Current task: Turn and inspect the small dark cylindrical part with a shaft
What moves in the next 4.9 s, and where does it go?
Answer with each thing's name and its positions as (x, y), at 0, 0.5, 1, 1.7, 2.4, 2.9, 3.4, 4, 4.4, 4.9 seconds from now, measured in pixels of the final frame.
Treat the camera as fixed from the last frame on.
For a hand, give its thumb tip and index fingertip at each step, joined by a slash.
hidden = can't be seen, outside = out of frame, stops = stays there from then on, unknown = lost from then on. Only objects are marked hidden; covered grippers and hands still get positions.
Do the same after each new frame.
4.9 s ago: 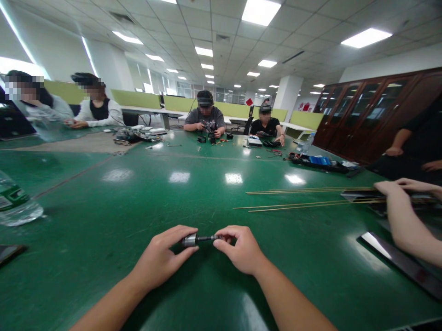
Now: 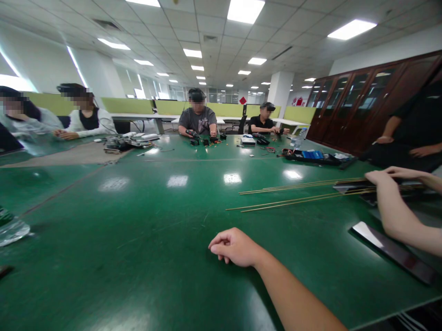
right hand: (213, 250)/(210, 251) (213, 253)/(209, 251) (209, 256)/(207, 252) (201, 269)/(202, 249) (200, 260)/(200, 255) stops

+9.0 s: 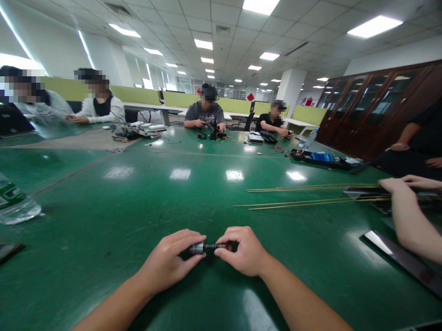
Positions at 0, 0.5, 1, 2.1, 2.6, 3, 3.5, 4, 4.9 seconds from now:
small dark coil spring: (216, 246) (217, 246) (218, 245) (219, 245) (220, 244) (222, 243) (223, 242) stops

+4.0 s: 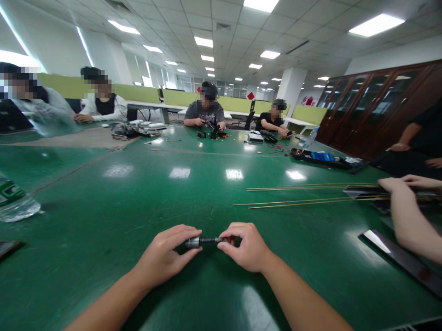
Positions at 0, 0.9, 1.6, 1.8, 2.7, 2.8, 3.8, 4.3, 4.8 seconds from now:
small dark coil spring: (224, 240) (226, 239) (226, 239) (226, 238) (227, 239) (227, 239) (228, 245) (225, 248) (215, 276)
right hand: (220, 245)/(219, 243) (222, 244)/(220, 242) (222, 244)/(220, 242) (222, 243)/(220, 242) (222, 244)/(221, 242) (222, 243)/(221, 242) (226, 254)/(228, 248) (221, 257)/(222, 251) (222, 292)/(213, 277)

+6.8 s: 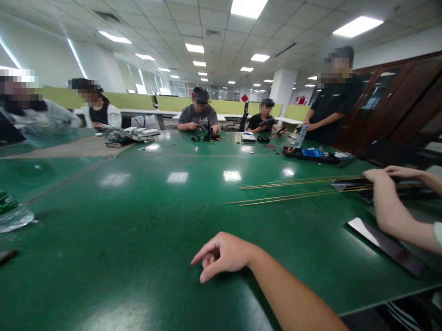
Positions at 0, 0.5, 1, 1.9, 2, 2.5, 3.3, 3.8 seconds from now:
dark shaft with silver cylinder: hidden hidden (128, 215) (194, 237) stops
right hand: (205, 289)/(192, 266) (205, 289)/(192, 265) (204, 249)/(203, 239) (205, 244)/(203, 231) (205, 244)/(203, 234) (204, 246)/(204, 240) stops

